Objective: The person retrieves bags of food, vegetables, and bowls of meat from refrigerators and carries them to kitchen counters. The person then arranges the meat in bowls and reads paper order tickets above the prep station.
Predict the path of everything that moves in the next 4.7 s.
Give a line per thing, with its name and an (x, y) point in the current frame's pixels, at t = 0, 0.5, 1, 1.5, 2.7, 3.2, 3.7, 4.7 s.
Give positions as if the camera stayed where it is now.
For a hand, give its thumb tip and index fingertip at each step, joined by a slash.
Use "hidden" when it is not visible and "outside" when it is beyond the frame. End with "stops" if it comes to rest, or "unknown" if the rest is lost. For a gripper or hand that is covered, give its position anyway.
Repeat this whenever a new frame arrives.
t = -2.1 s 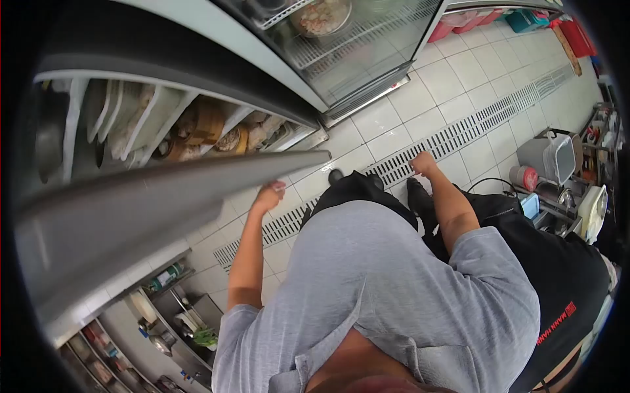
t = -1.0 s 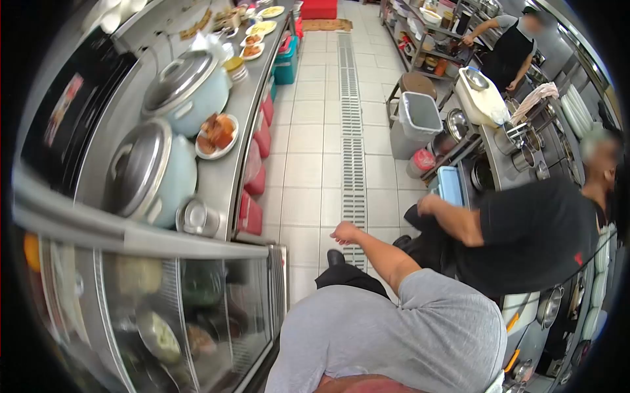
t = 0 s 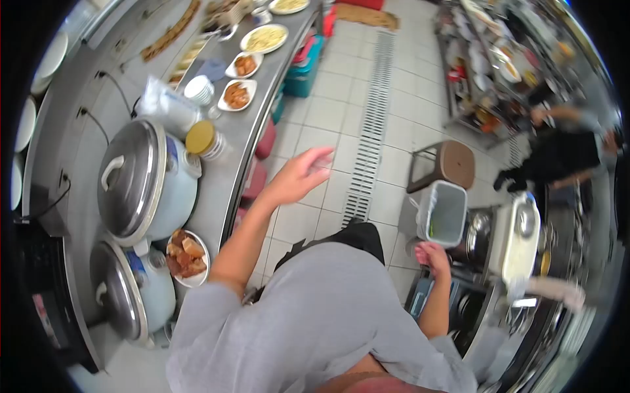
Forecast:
pink cloth: hidden hidden (480, 13) (480, 13) (485, 22) (468, 28) (483, 19) (483, 19)
left hand: (328, 173)/(330, 151) (369, 89)/(364, 86) (386, 16)/(383, 18) (427, 2)/(426, 3) outside outside (490, 9)/(497, 13) (493, 21)/(500, 26)
right hand: (423, 243)/(420, 246) (439, 133)/(440, 138) (437, 75)/(439, 78) (451, 45)/(452, 48) (478, 11)/(484, 14) (466, 21)/(471, 24) (484, 13)/(488, 15) (492, 22)/(495, 25)

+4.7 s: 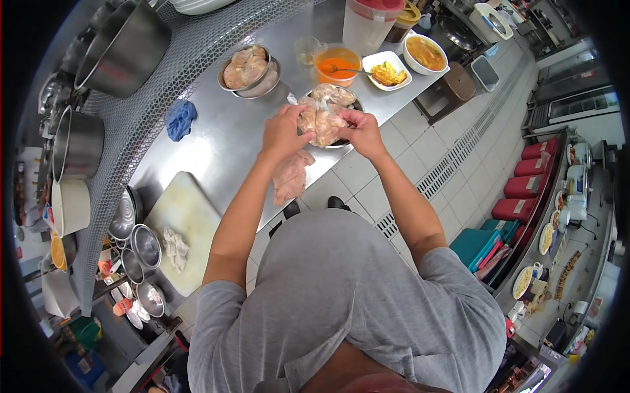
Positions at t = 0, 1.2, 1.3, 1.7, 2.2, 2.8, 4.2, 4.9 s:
steel pot of bagged meat: (331, 118) (331, 118) (331, 118) (331, 118) (331, 118) (331, 118) (334, 118) (384, 191)
clear bag of raw meat: (321, 122) (326, 124) (326, 128) (335, 127) (340, 124) (335, 123) (333, 122) (393, 201)
left hand: (311, 135)/(304, 108) (307, 139)/(312, 106) (310, 138)/(313, 105) (324, 140)/(328, 113) (328, 140)/(327, 116) (321, 133)/(316, 114) (290, 121)/(292, 123) (369, 191)/(370, 175)
right hand: (335, 131)/(335, 120) (348, 130)/(349, 108) (354, 127)/(353, 105) (357, 126)/(353, 102) (364, 119)/(352, 98) (352, 123)/(352, 103) (346, 140)/(347, 145) (403, 215)/(401, 214)

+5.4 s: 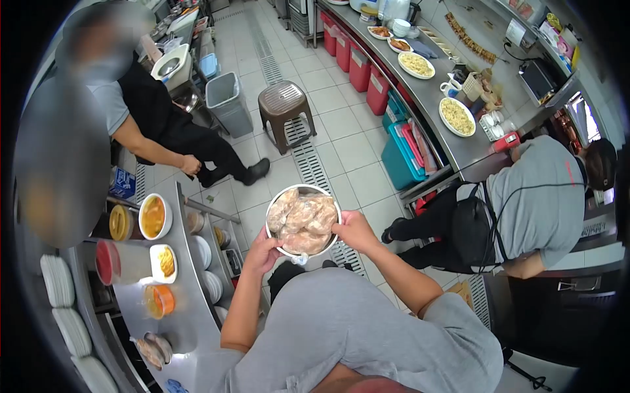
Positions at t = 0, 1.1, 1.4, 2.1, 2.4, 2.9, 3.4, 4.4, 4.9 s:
glass refrigerator door: (77, 242) (77, 242) (77, 242) (77, 242) (77, 242) (77, 242) outside outside outside
steel pot of bagged meat: (303, 220) (347, 28) (330, 13) outside outside outside outside outside outside
clear bag of raw meat: (309, 225) (350, 23) (334, 8) outside outside outside outside outside outside
left hand: (281, 243)/(282, 221) (336, 27)/(336, 29) (323, 14)/(321, 14) outside outside outside outside outside outside
right hand: (332, 227)/(335, 231) (364, 26)/(365, 30) (345, 9)/(347, 12) outside outside outside outside outside outside

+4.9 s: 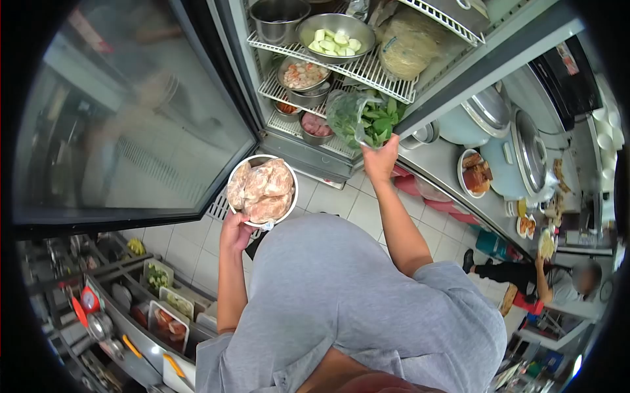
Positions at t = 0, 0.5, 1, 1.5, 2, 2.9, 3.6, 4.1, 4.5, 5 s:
steel pot of bagged meat: (262, 190) (248, 165) (250, 170) (244, 172) (246, 172) (296, 153) (272, 165) (269, 171) (277, 175) (280, 175)
clear bag of raw meat: (268, 193) (253, 170) (255, 173) (249, 177) (252, 176) (300, 158) (276, 170) (271, 175) (276, 177) (280, 177)
plastic bag of leafy greens: (362, 118) (354, 128) (378, 143) (366, 115) (374, 108) hidden (357, 142) (415, 193) (453, 230) (460, 241)
left hand: (246, 217)/(246, 195) (226, 188)/(235, 171) (228, 191)/(235, 173) (221, 192)/(229, 176) (224, 192)/(231, 174) (271, 167)/(276, 150) (246, 180)/(255, 163) (241, 185)/(252, 173) (247, 188)/(260, 171) (250, 187)/(261, 170)
right hand: (364, 142)/(387, 132) (357, 153)/(369, 145) (369, 173)/(378, 163) (360, 136)/(358, 127) (368, 81)/(366, 75) (384, 69)/(380, 64) (370, 175)/(369, 159) (417, 244)/(424, 224) (439, 275)/(452, 259) (445, 283)/(459, 270)

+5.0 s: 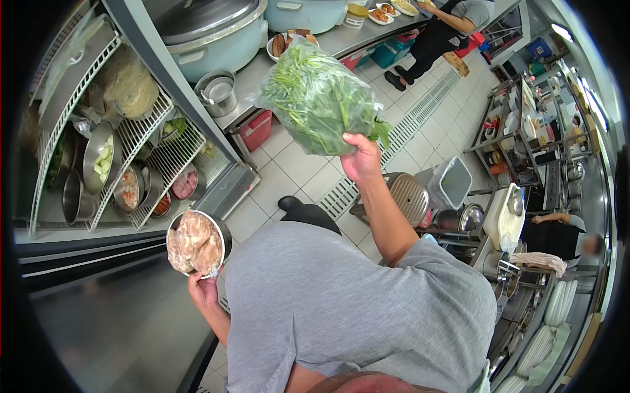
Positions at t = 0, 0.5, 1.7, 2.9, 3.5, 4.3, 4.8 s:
steel pot of bagged meat: (199, 244) (194, 243) (186, 260) (173, 190) (174, 135) stops
clear bag of raw meat: (201, 245) (197, 244) (189, 258) (176, 188) (174, 132) stops
plastic bag of leafy greens: (319, 100) (312, 92) (180, 137) (173, 141) hidden hidden hidden
left hand: (198, 274)/(192, 257) (196, 274)/(190, 255) (197, 287)/(189, 271) (180, 219)/(175, 207) (168, 148)/(174, 146) (173, 149)/(185, 151) (164, 150)/(173, 148)
right hand: (348, 137)/(346, 114) (351, 134)/(342, 109) (199, 139)/(191, 135) (144, 116)/(145, 117) (251, 147)/(250, 149) (287, 189)/(288, 191) (292, 181)/(293, 183)

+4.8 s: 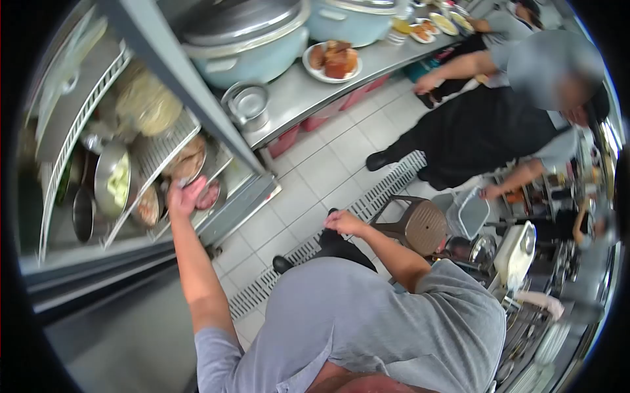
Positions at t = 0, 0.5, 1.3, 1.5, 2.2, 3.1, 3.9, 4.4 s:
pink cloth: hidden hidden hidden hidden hidden (548, 130) (548, 130) (557, 141)
left hand: (179, 177)/(190, 173) (264, 264)/(261, 260) (273, 213)/(274, 209) (282, 195)/(283, 192) (440, 105)/(438, 104) (496, 94)/(494, 94) (534, 92)/(533, 91) (543, 101)/(541, 101)
right hand: (326, 222)/(326, 223) (377, 214)/(377, 221) (358, 146)/(361, 153) (376, 167)/(380, 173) (457, 159)/(454, 165) (502, 157)/(500, 161) (550, 121)/(551, 121) (557, 141)/(557, 141)

